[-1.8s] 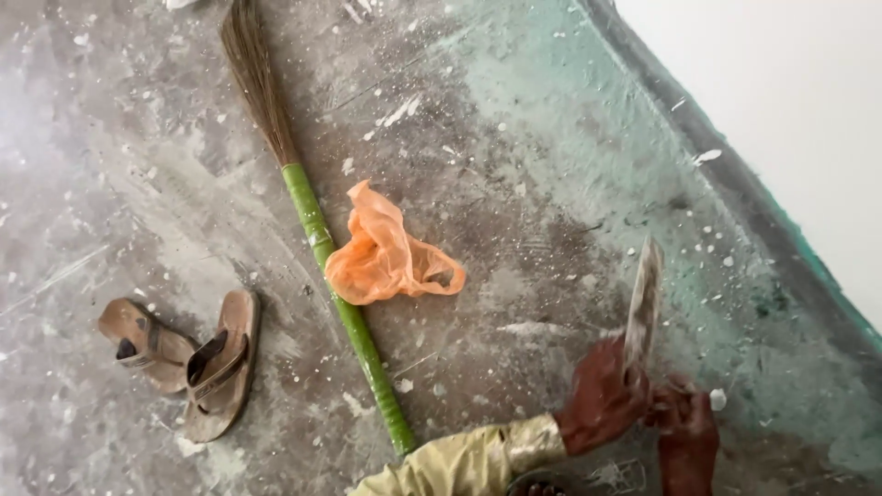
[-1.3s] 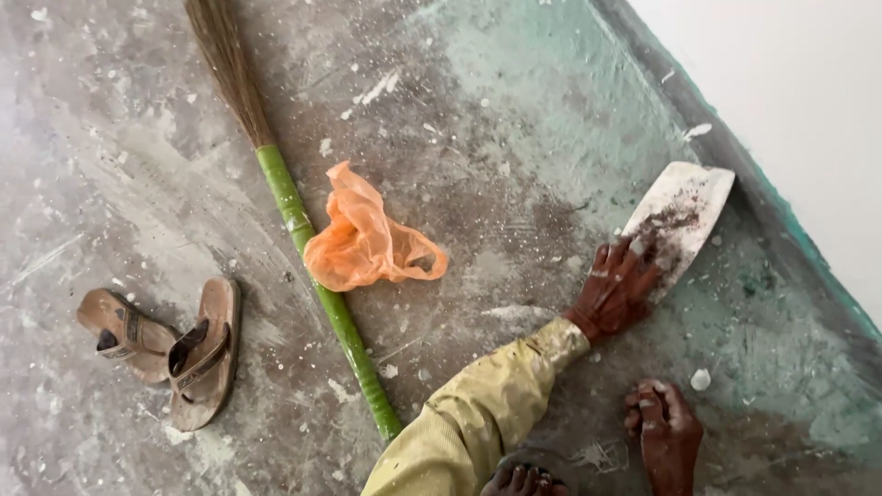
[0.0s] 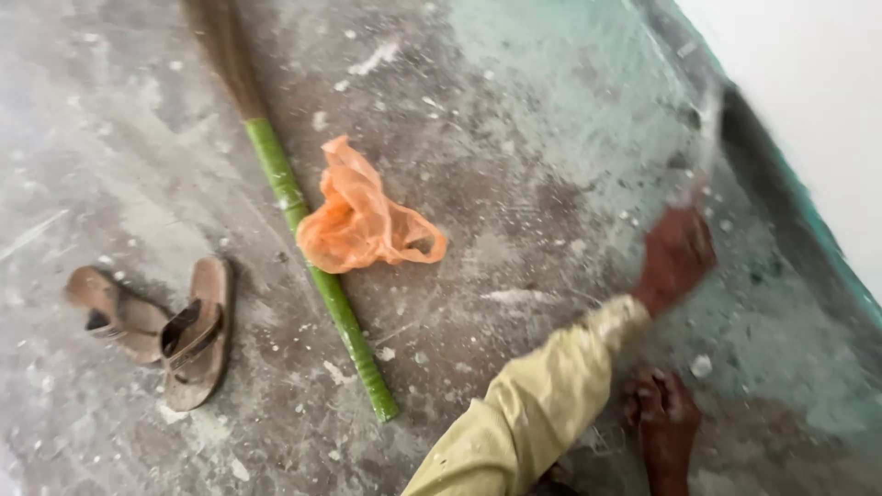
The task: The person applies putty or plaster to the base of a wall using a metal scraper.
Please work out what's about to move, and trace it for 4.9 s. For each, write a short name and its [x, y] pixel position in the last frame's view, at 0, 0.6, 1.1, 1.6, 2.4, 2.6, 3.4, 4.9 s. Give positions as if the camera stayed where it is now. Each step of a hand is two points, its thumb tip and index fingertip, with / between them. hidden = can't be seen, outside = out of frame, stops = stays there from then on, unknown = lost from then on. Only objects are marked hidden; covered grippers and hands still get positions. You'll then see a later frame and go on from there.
plaster-covered metal scraper: [707, 154] [707, 169] [723, 158] [705, 170] [710, 139] [730, 166] [708, 132] [744, 191]
left hand: [692, 203]/[690, 210] [713, 238]/[709, 206] [745, 202]/[735, 182] [697, 157]/[708, 156] [710, 190]/[700, 152] [728, 228]/[730, 180] [705, 189]/[711, 134] [749, 250]/[749, 209]
right hand: [641, 372]/[633, 373] [648, 373]/[641, 370] [651, 372]/[644, 367] [655, 379]/[647, 376] [659, 369]/[653, 366] [659, 371]/[652, 368] [658, 373]/[653, 370] [653, 381]/[647, 376]

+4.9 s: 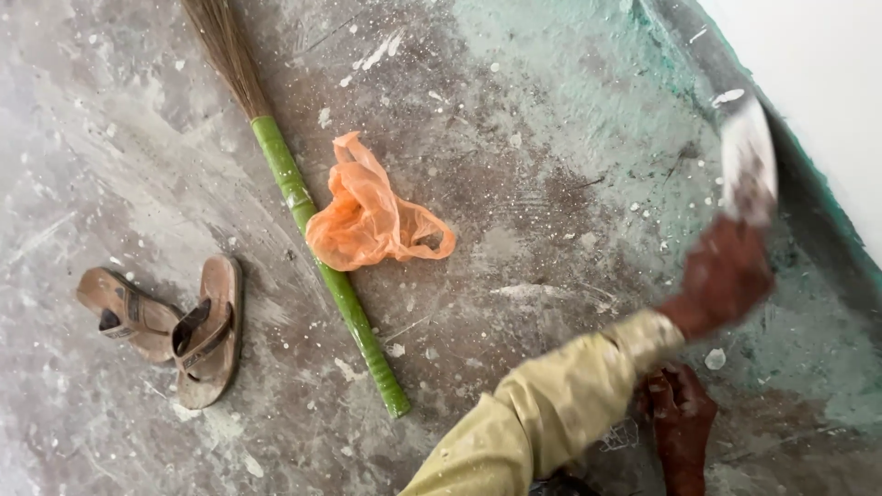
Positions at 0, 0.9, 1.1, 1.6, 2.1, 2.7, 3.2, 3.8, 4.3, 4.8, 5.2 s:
plaster-covered metal scraper: [747, 176] [733, 148] [744, 178] [701, 373] [684, 390] [754, 439] [808, 426] [869, 412] outside outside [880, 419]
left hand: [752, 237]/[752, 195] [751, 223]/[738, 168] [753, 235]/[749, 190] [666, 387]/[681, 352] [635, 388]/[636, 394] [703, 442]/[688, 442] [701, 476]/[721, 454] [700, 467]/[707, 456] [684, 472]/[703, 457] [686, 481]/[706, 459] [683, 484]/[711, 458]
right hand: [655, 371]/[648, 366] [652, 372]/[645, 369] [659, 374]/[651, 369] [712, 388]/[703, 366] [698, 396]/[706, 371] [777, 432]/[780, 420] unknown

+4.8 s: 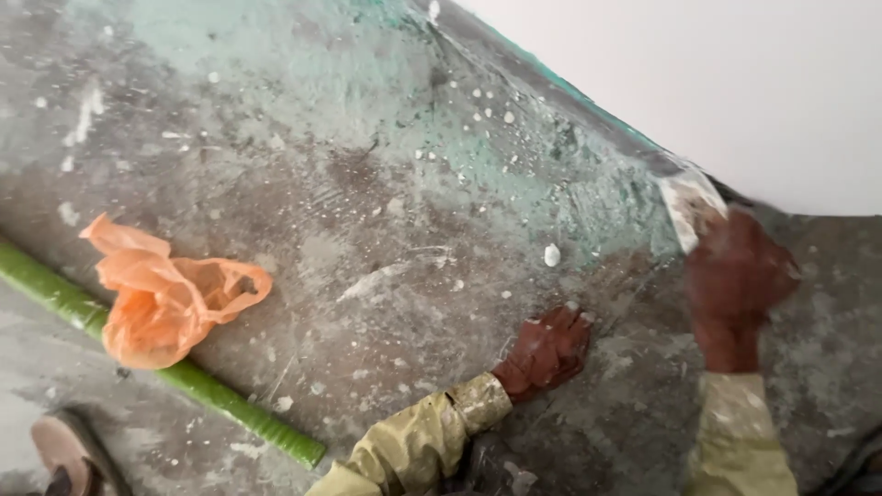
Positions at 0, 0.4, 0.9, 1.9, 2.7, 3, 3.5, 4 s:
plaster-covered metal scraper: [703, 227] [678, 216] [706, 232] [680, 214] [644, 187] [662, 205] [635, 180] [650, 245]
right hand: [722, 230]/[727, 227] [708, 223]/[716, 219] [718, 237]/[726, 230] [690, 213]/[699, 214] [659, 186]/[671, 178] [672, 201]/[677, 198] [643, 170]/[649, 172] [670, 217]/[677, 217]

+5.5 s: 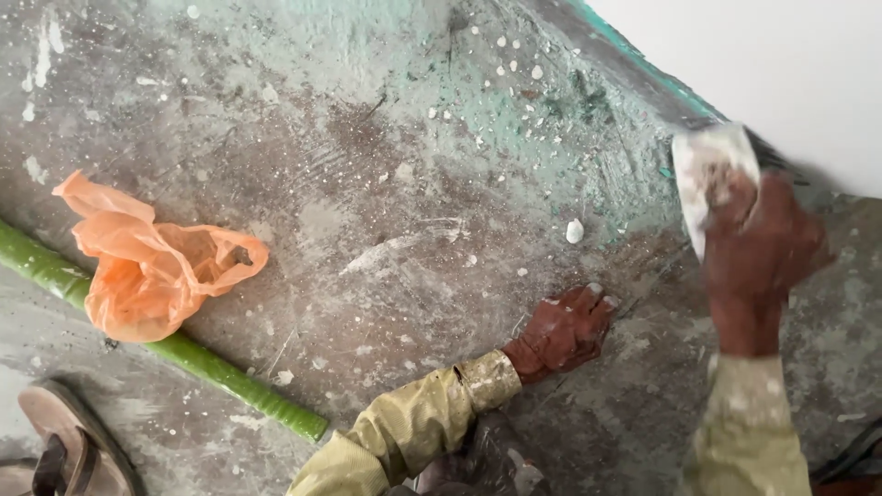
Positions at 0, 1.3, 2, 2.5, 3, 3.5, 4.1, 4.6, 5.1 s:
plaster-covered metal scraper: [719, 200] [649, 245] [703, 188] [682, 165] [703, 182] [624, 120] [633, 97] [605, 56] [622, 62]
left hand: [596, 335]/[609, 298] [618, 234]/[630, 225] [748, 208]/[659, 143] [737, 184]/[666, 124] [744, 190]/[678, 119] [660, 116]/[597, 68] [682, 101]/[614, 48] [660, 57]/[598, 8] [668, 61]/[615, 5]
right hand: [739, 203]/[745, 200] [679, 278]/[693, 269] [753, 237]/[760, 228] [739, 216]/[743, 226] [733, 221]/[735, 222] [669, 163]/[680, 163] [675, 143]/[683, 148] [648, 107]/[663, 124] [636, 112]/[643, 108]

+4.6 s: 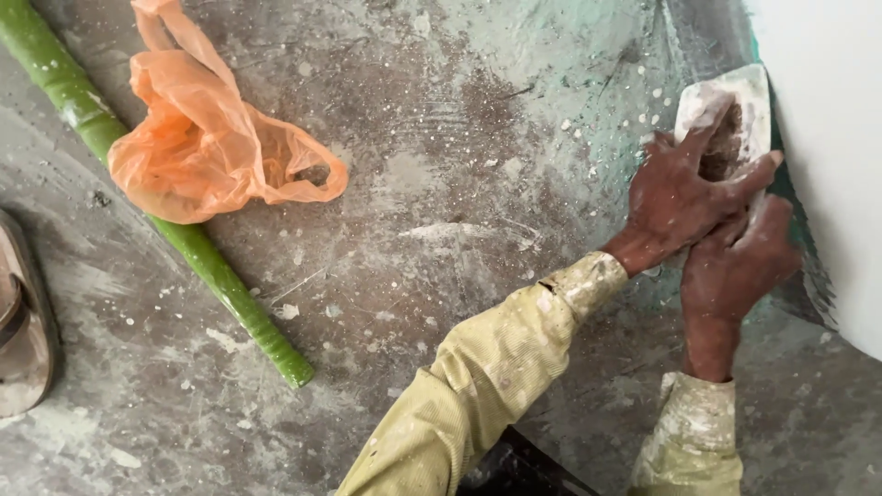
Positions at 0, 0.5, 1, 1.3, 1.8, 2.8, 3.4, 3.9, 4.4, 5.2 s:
plaster-covered metal scraper: [721, 149] [739, 162] [713, 130] [708, 112] [685, 146] [722, 144] [712, 187] [722, 188] [724, 145] [695, 226]
left hand: [778, 174]/[724, 106] [782, 181]/[742, 112] [778, 144]/[720, 78] [768, 123]/[711, 57] [736, 126]/[680, 84] [777, 163]/[727, 98] [763, 215]/[725, 145] [772, 198]/[733, 138] [777, 175]/[737, 108] [741, 238]/[686, 171]
right hand: [741, 208]/[738, 225] [740, 208]/[739, 207] [734, 180]/[730, 189] [734, 164]/[734, 164] [708, 183]/[712, 184] [739, 196]/[738, 206] [721, 239]/[722, 240] [730, 226]/[728, 234] [737, 208]/[736, 211] [702, 264]/[709, 268]

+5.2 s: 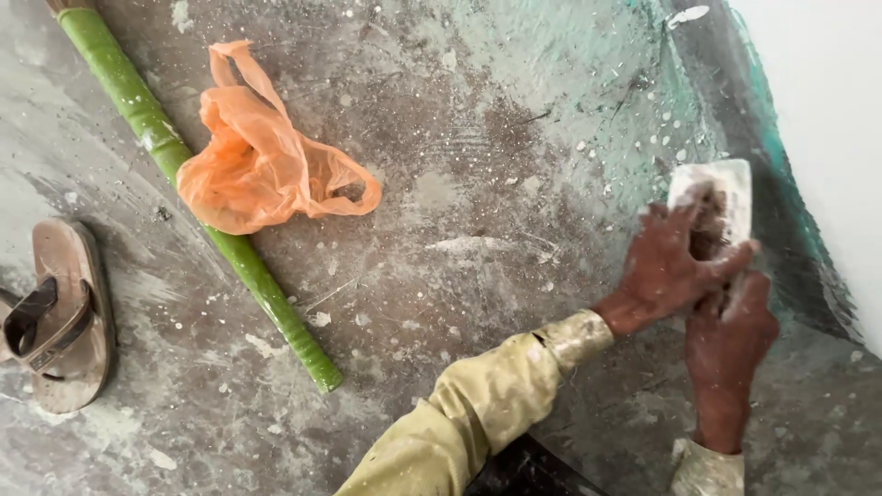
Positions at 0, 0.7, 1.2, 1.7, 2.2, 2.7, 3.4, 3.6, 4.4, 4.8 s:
plaster-covered metal scraper: [707, 237] [744, 225] [743, 230] [732, 205] [737, 221] [743, 224] [730, 185] [733, 217] [700, 276] [698, 300]
left hand: [752, 248]/[698, 183] [795, 253]/[737, 179] [791, 255]/[741, 179] [791, 238]/[739, 176] [789, 244]/[743, 186] [797, 252]/[745, 192] [786, 208]/[730, 144] [782, 243]/[728, 179] [783, 128]/[783, 107] [713, 139]/[715, 117]
right hand: [715, 275]/[723, 279] [753, 272]/[762, 279] [749, 267]/[755, 275] [754, 257]/[754, 273] [748, 254]/[751, 265] [754, 275]/[753, 287] [746, 231]/[752, 241] [746, 261]/[750, 269] [720, 292]/[734, 295] [714, 327]/[730, 334]

